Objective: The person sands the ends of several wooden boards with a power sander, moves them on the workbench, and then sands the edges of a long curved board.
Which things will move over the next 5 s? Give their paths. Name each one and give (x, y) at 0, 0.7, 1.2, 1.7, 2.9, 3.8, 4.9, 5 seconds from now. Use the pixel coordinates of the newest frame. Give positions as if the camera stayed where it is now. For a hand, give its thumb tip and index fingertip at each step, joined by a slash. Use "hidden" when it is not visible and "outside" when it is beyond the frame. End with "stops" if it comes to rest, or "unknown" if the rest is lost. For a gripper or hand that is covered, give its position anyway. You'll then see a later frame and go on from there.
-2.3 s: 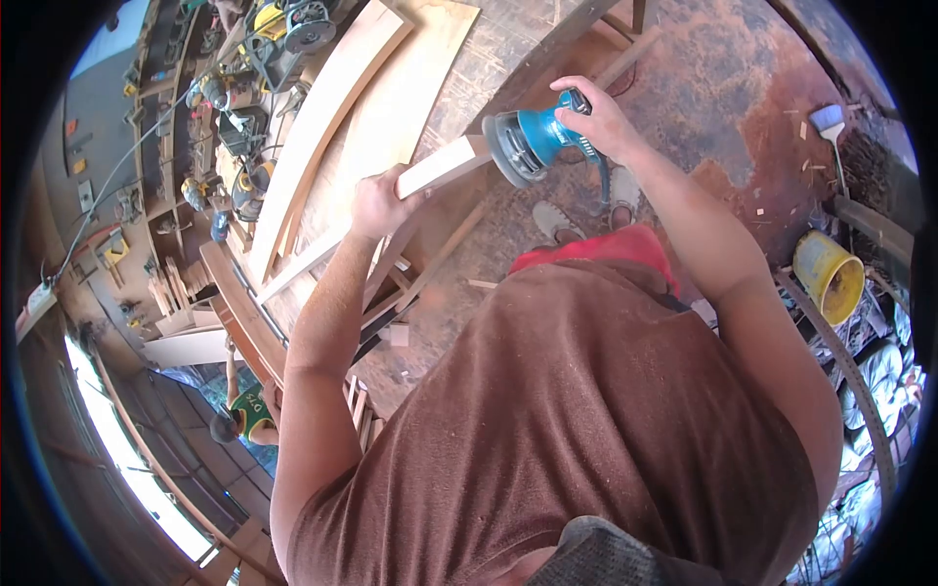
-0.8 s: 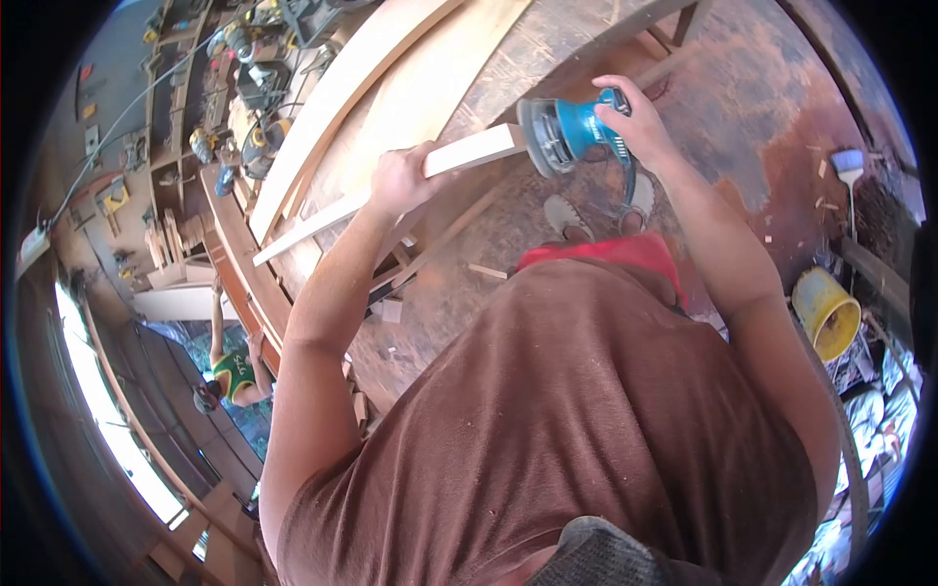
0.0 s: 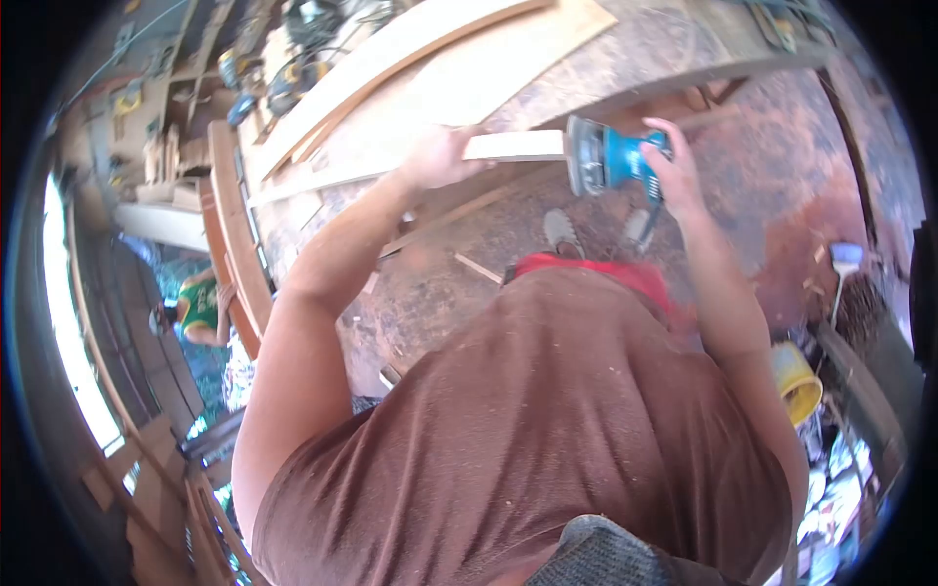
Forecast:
long curved pale wooden board: (463, 149) (466, 148) (466, 150) (465, 150) (463, 153) (393, 167) stops
left hand: (492, 159)/(492, 129) (490, 160)/(485, 138) (492, 163)/(484, 137) (495, 164)/(484, 138) (487, 163)/(481, 138) (482, 159)/(478, 135) (479, 162)/(471, 148) (480, 161)/(471, 147)
right hand: (644, 145)/(645, 119) (641, 148)/(645, 124) (643, 148)/(648, 119) (646, 155)/(652, 121) (643, 136)/(642, 104) (649, 147)/(648, 117) (643, 131)/(643, 100) (642, 133)/(642, 100)

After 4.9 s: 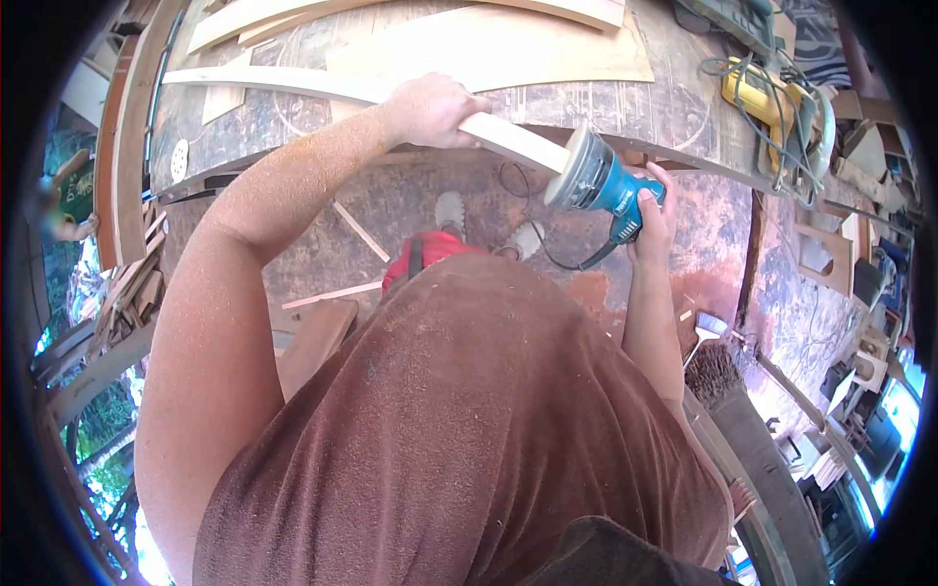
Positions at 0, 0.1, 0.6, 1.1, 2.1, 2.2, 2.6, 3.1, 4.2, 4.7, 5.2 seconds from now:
blue orbital power sander: (602, 180) (604, 182) (597, 184) (596, 206) (595, 187) (596, 187) (594, 185) (587, 182) (601, 190) stops
long curved pale wooden board: (374, 92) (375, 92) (381, 96) (468, 115) stops
right hand: (639, 187)/(649, 161) (643, 190)/(652, 163) (628, 190)/(637, 165) (623, 209)/(633, 192) (626, 188)/(633, 165) (628, 190)/(635, 168) (623, 189)/(632, 166) (616, 188)/(626, 166) (632, 199)/(640, 172) stops

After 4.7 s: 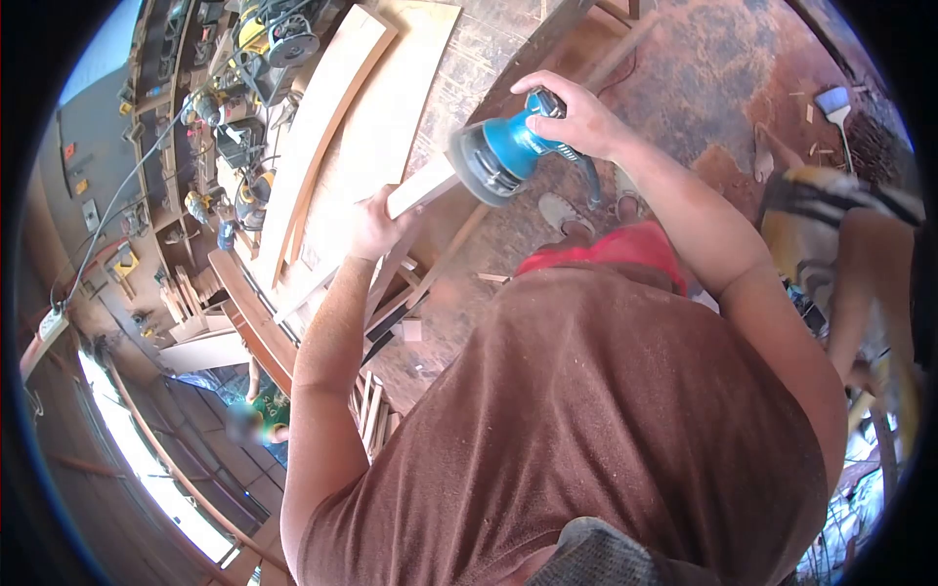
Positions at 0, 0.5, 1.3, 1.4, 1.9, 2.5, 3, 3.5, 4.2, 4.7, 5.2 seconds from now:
blue orbital power sander: (503, 149) (500, 147) (650, 136) (678, 136) (705, 144) (708, 144) (725, 167) hidden hidden hidden hidden
long curved pale wooden board: (391, 205) (393, 206) (379, 218) (356, 231) (267, 292) (288, 285) (336, 237) (337, 241) (313, 295) (270, 344) (315, 264)
left hand: (420, 203)/(403, 185) (420, 204)/(403, 188) (403, 220)/(384, 196) (380, 232)/(357, 209) (273, 308)/(242, 304) (306, 273)/(283, 263) (396, 169)/(367, 152) (369, 253)/(325, 217) (338, 314)/(295, 286) (233, 339)/(225, 327) (275, 302)/(289, 293)
right hand: (532, 121)/(516, 89) (530, 120)/(514, 87) (660, 125)/(663, 100) (691, 129)/(694, 104) (718, 131)/(729, 95) (722, 132)/(734, 96) (740, 168)/(755, 133) (738, 157)/(753, 125) (697, 184)/(724, 155) (744, 206)/(764, 177) (760, 213)/(781, 186)

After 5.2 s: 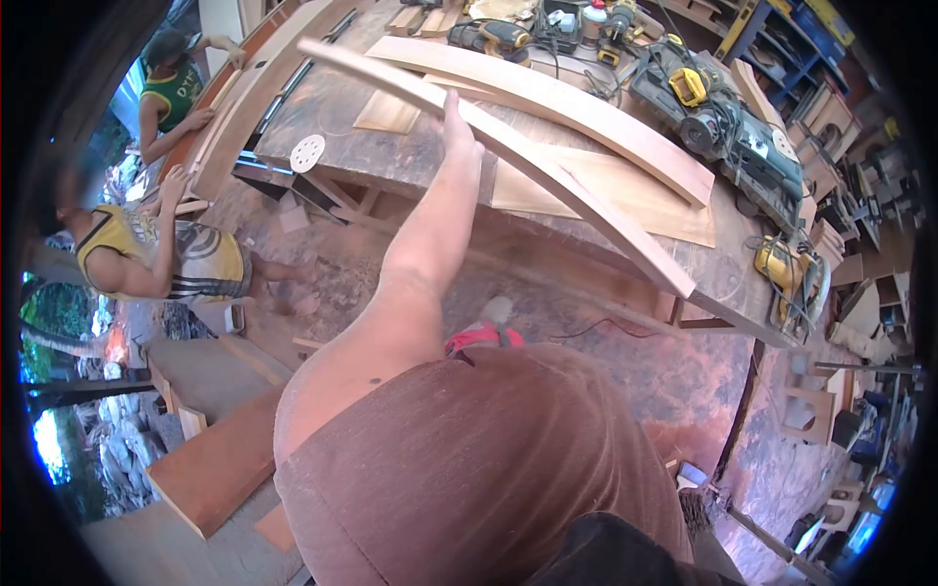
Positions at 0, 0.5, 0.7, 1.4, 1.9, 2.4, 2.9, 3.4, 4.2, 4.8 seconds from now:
blue orbital power sander: hidden hidden (638, 445) (662, 411) (673, 343) (652, 333) (659, 327) (649, 321) (658, 320) (664, 317)
long curved pale wooden board: (501, 139) (509, 144) (522, 163) (583, 221) (602, 244) (605, 248) (578, 203) (549, 191) (590, 226) (595, 226)
left hand: (452, 88)/(439, 98) (469, 100)/(456, 122) (473, 106)/(465, 123) (595, 220)/(611, 180) (600, 265)/(612, 246) (607, 267)/(617, 250) (609, 262)/(616, 241) (600, 254)/(615, 241) (592, 249)/(601, 232) (595, 248)/(605, 229)
right hand: (648, 465)/(667, 465) (647, 454)/(667, 455) (647, 451)/(668, 454) (671, 424)/(687, 427) (690, 358)/(707, 346) (676, 341)/(686, 331) (685, 334)/(693, 319) (675, 328)/(685, 314) (687, 325)/(694, 311) (690, 326)/(700, 311)

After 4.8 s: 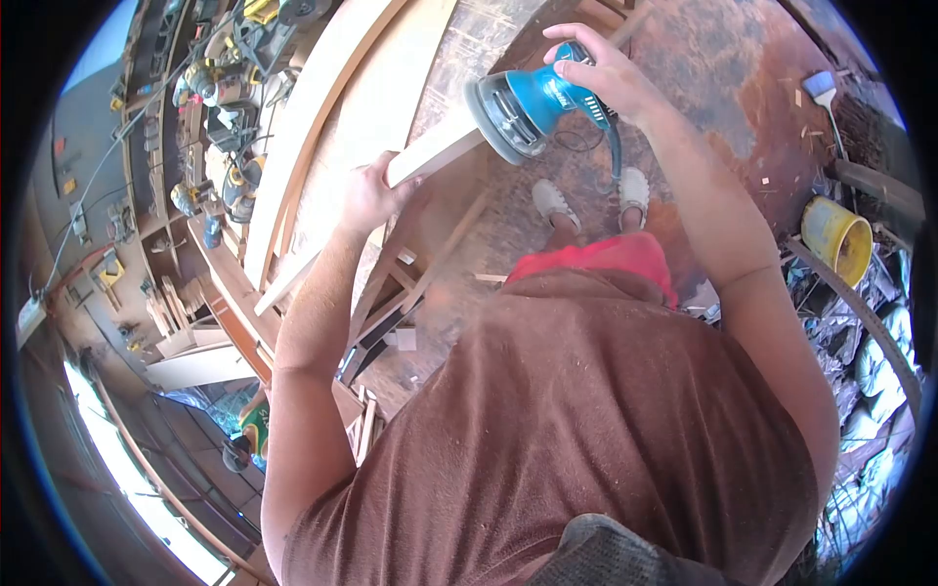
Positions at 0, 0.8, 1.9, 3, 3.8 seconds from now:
right hand: (558, 64)/(545, 32) (560, 67)/(550, 34) (560, 84)/(551, 57) stops

